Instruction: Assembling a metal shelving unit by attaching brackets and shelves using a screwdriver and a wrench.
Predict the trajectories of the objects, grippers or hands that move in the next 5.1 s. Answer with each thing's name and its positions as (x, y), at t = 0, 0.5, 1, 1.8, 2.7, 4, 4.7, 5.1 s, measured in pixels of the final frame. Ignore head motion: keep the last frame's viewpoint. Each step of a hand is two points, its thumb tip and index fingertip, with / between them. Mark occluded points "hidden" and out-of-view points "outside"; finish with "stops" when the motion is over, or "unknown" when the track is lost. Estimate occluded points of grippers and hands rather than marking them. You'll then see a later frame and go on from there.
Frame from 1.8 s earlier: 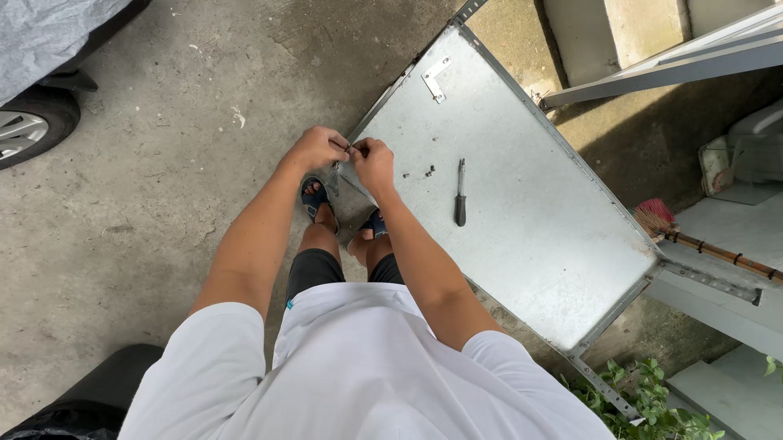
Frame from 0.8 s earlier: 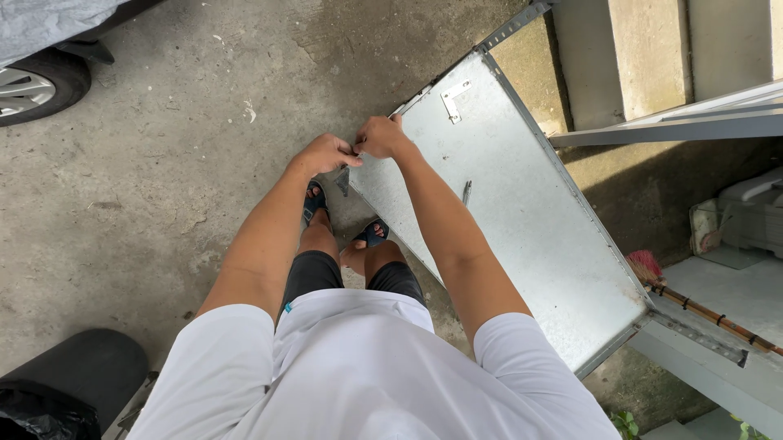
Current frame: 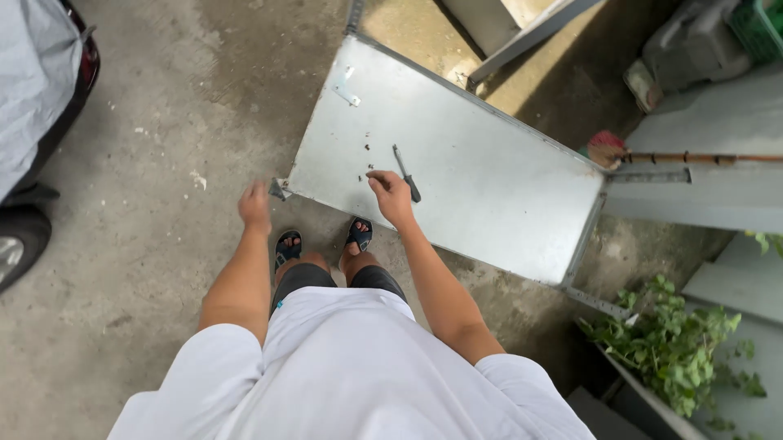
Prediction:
left hand: (259, 178)/(269, 187) (503, 351)/(502, 347) outside outside (372, 251)/(376, 250) (361, 190)/(359, 179) stops
right hand: (370, 179)/(369, 174) (507, 393)/(505, 385) outside outside (404, 210)/(403, 204) (367, 182)/(366, 179) stops

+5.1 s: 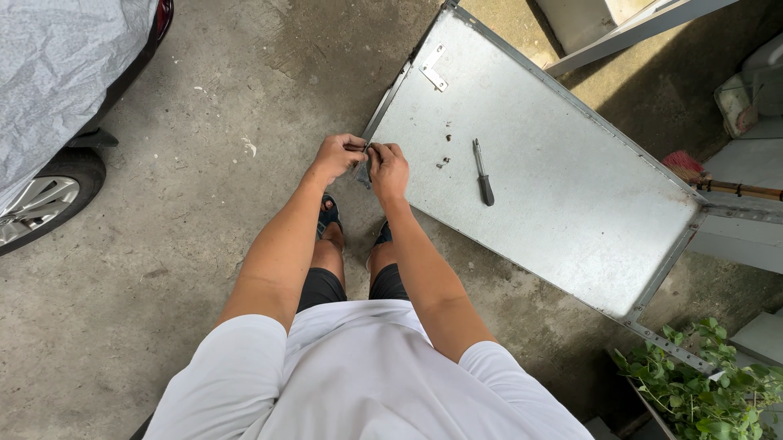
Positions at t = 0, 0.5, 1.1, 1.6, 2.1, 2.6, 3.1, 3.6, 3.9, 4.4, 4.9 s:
black-handled screwdriver: (482, 174) (482, 174) (482, 174) (482, 174) (482, 174) (482, 174) (482, 174) (482, 174) (471, 157) (402, 202) (520, 310)
left hand: (365, 156)/(366, 145) (365, 153)/(365, 146) (364, 155)/(361, 145) (366, 154)/(363, 143) (367, 154)/(364, 144) (366, 154)/(364, 145) (364, 152)/(363, 144) (366, 154)/(365, 144) (342, 144)/(341, 141) (407, 217)/(412, 208) (517, 329)/(516, 324)
right hand: (371, 148)/(372, 143) (372, 146)/(374, 141) (373, 146)/(375, 141) (372, 145)/(373, 143) (373, 144)/(374, 142) (371, 145)/(373, 142) (372, 145)/(373, 141) (371, 144)/(372, 141) (452, 159)/(470, 146) (405, 223)/(411, 212) (515, 350)/(516, 343)

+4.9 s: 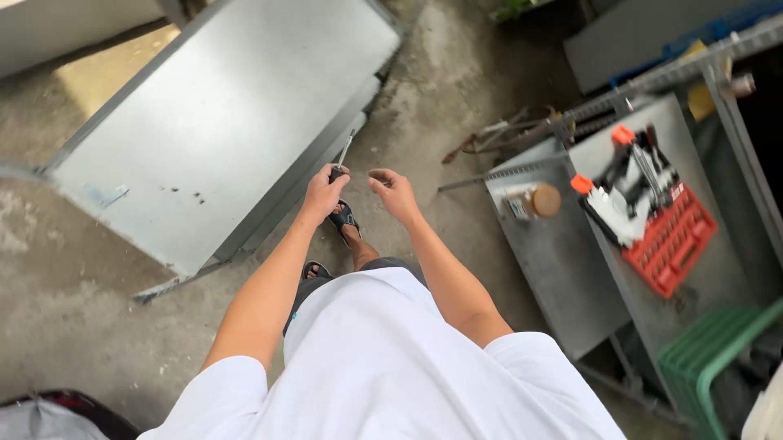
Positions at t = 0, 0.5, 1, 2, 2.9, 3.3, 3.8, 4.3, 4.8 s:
black-handled screwdriver: (339, 165) (540, 195) (554, 207) (276, 233) (100, 269) (122, 256) (116, 249) (111, 251) (99, 249)
silver adjustable wrench: (648, 175) (688, 150) (724, 127) (326, 284) (106, 217) (74, 228) (54, 228) (58, 228) (62, 227)
left hand: (347, 176)/(347, 173) (535, 209)/(527, 207) (551, 217)/(536, 225) (302, 214)/(317, 214) (118, 265)/(119, 269) (140, 259)/(140, 256) (132, 255)/(134, 248) (128, 261)/(120, 248) (115, 254)/(113, 247)
right hand: (369, 180)/(370, 173) (562, 215)/(559, 210) (668, 150)/(675, 133) (329, 236)/(339, 233) (184, 205)/(174, 206) (167, 216)/(171, 219) (155, 209)/(167, 213) (160, 213)/(168, 219) (162, 215)/(171, 217)

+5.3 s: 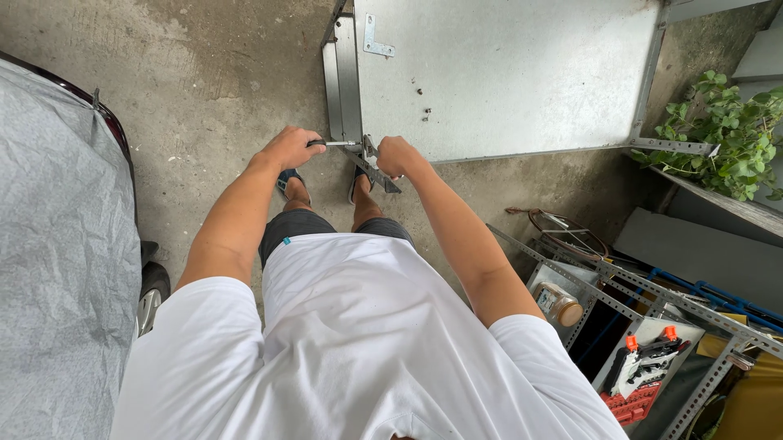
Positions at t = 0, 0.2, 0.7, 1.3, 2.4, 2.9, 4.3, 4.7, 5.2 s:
left hand: (322, 149)/(320, 145) (322, 150)/(318, 153) (323, 143)/(315, 146) (326, 149)/(317, 151) (329, 141)/(323, 159) (331, 139)/(323, 153) (336, 136)/(325, 142) (339, 136)/(324, 141) (337, 145)/(327, 159)

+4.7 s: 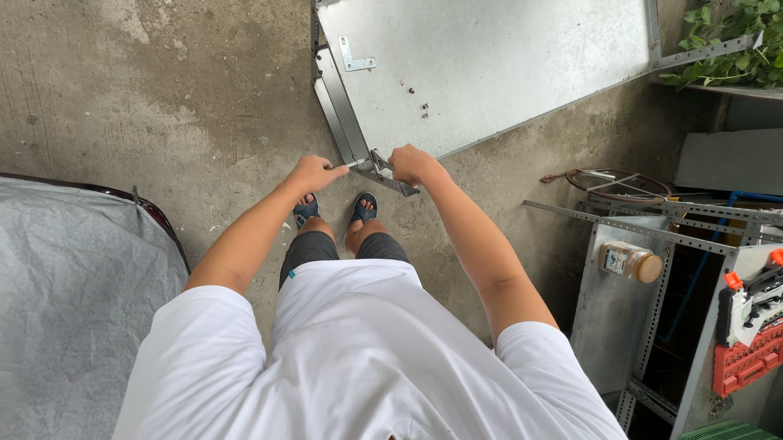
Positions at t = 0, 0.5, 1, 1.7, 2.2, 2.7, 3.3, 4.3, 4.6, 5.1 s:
left hand: (343, 163)/(331, 172) (344, 172)/(339, 187) (341, 171)/(330, 170) (346, 167)/(344, 181) (334, 162)/(338, 165) (344, 170)/(335, 184) (345, 169)/(332, 175) (342, 176)/(328, 179) (341, 165)/(341, 181) (348, 169)/(336, 174)

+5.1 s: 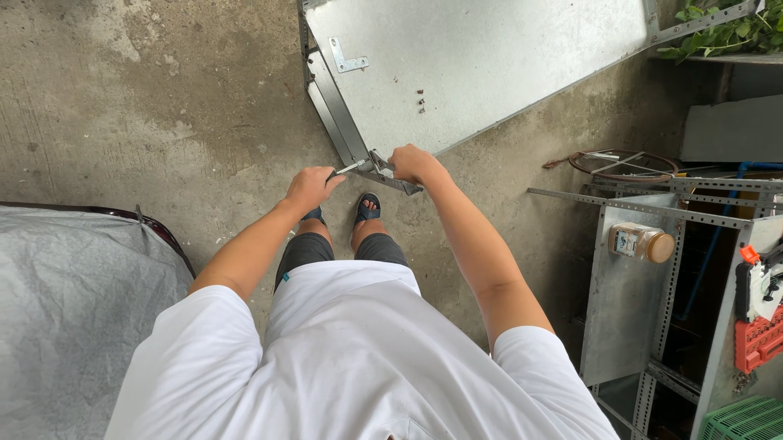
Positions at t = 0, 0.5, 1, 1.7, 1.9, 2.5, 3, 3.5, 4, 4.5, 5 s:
black-handled screwdriver: (336, 172) (338, 174) (342, 176) (331, 170) (337, 185) (344, 214) (350, 225) (350, 223) (365, 206) (359, 199) (357, 198)
silver adjustable wrench: (383, 164) (384, 166) (384, 163) (386, 159) (393, 160) (409, 175) (400, 189) (396, 193) (400, 179) stops
left hand: (344, 176)/(333, 182) (344, 175)/(331, 187) (344, 173)/(343, 190) (339, 180)/(322, 178) (341, 189)/(330, 198) (350, 217)/(340, 224) (359, 228)/(348, 233) (359, 226)/(347, 229) (368, 211)/(358, 210) (362, 206)/(352, 207) (357, 206)/(348, 201)
right hand: (403, 174)/(395, 170) (405, 173)/(397, 169) (404, 172)/(396, 167) (408, 170)/(397, 166) (411, 167)/(402, 164) (425, 178)/(418, 168) (420, 185)/(416, 183) (411, 183)/(406, 182) (414, 168)/(409, 169) (414, 161)/(409, 164) (405, 173)/(407, 176)

